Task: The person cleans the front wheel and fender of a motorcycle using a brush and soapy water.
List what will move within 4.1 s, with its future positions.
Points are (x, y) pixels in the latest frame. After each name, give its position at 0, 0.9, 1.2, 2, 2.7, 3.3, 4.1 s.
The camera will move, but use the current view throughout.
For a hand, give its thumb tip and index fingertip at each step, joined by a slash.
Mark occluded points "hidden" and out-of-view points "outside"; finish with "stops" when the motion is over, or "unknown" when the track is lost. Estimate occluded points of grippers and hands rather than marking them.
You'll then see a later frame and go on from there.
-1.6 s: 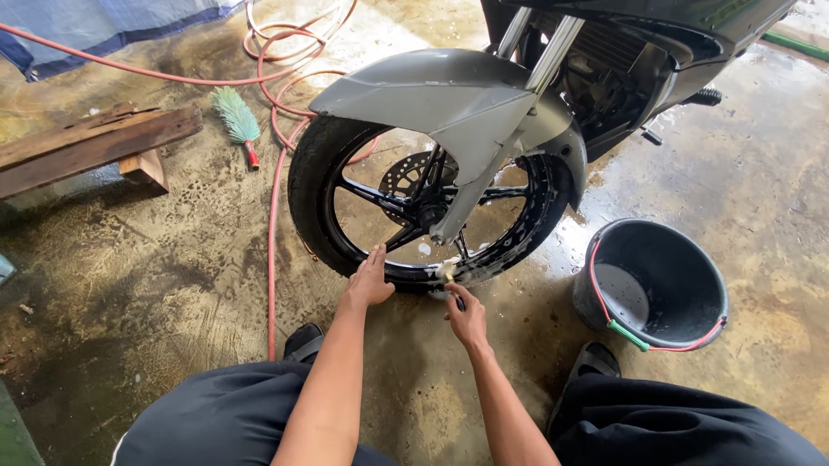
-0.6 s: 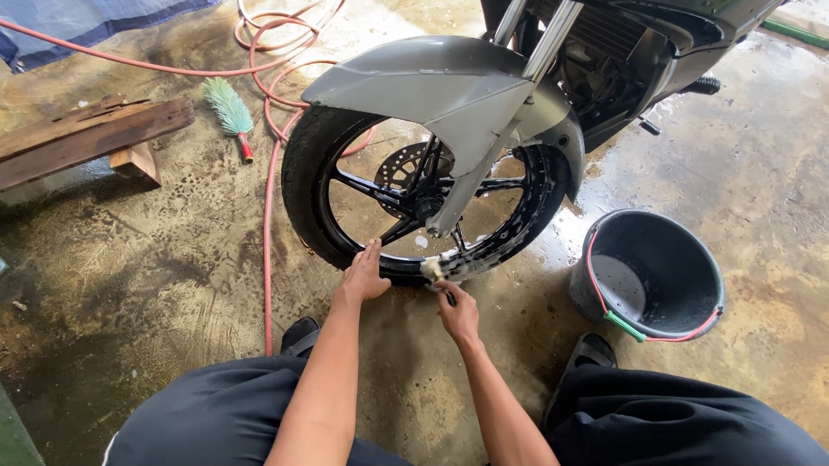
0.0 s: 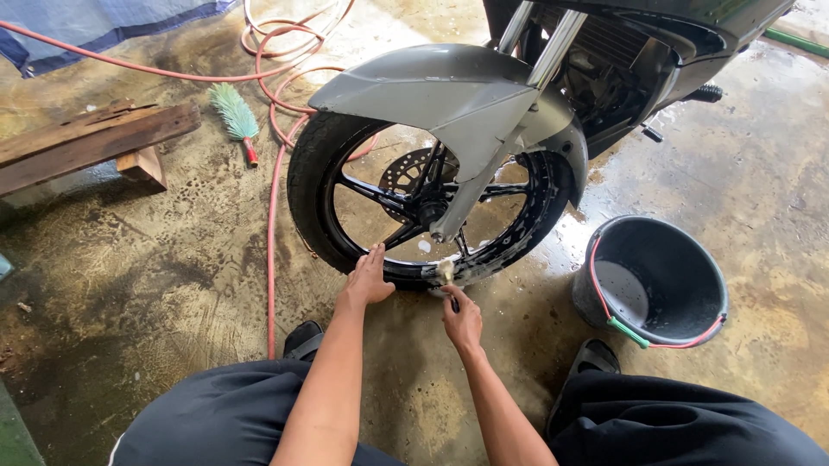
small paintbrush with black handle: (449, 286) (459, 286) (457, 289) (671, 271) (636, 298) (621, 228) (541, 208)
left hand: (390, 288)/(381, 244) (384, 283)/(382, 244) (389, 249)/(387, 227) (569, 302)/(579, 261) (548, 320)/(554, 274) (507, 243)/(515, 207) (474, 257)/(469, 212)
right hand: (446, 294)/(444, 284) (454, 297)/(452, 286) (458, 294)/(456, 285) (680, 261)/(674, 261) (641, 288)/(644, 286) (632, 236)/(622, 226) (541, 221)/(537, 214)

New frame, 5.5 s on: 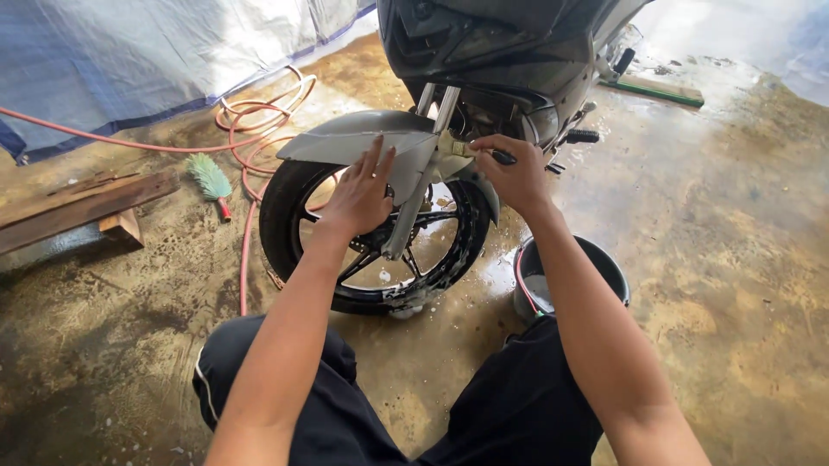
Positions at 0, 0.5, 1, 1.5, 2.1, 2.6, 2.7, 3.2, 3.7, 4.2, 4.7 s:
small paintbrush with black handle: (478, 151) (466, 152) (467, 152) (462, 156) (468, 145) (470, 152) stops
left hand: (387, 200)/(389, 146) (382, 202)/(410, 164) (377, 197)/(397, 155) (387, 205)/(399, 156) (388, 210)/(399, 159) stops
right hand: (480, 155)/(473, 145) (467, 148)/(459, 144) (473, 158)/(465, 152) (465, 157)/(455, 152) (471, 149)/(461, 147) (477, 148)/(466, 148) stops

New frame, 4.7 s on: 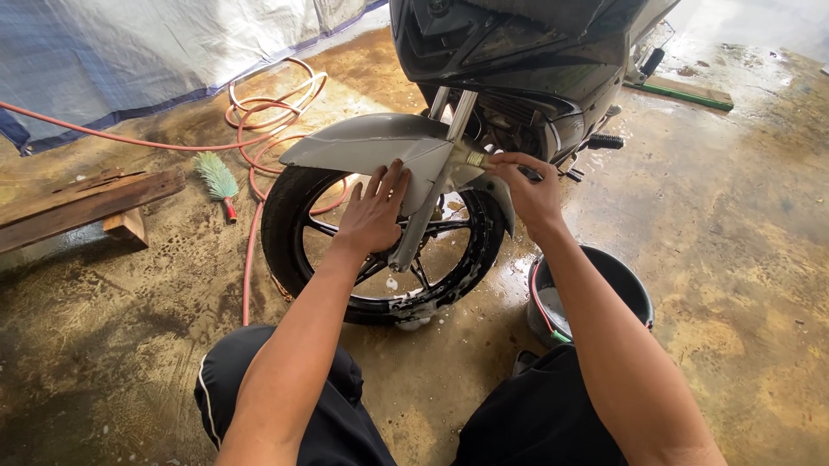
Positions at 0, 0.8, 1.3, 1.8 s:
small paintbrush with black handle: (490, 162) (486, 165) (495, 165) (502, 149)
left hand: (389, 228)/(405, 170) (378, 213)/(392, 161) stops

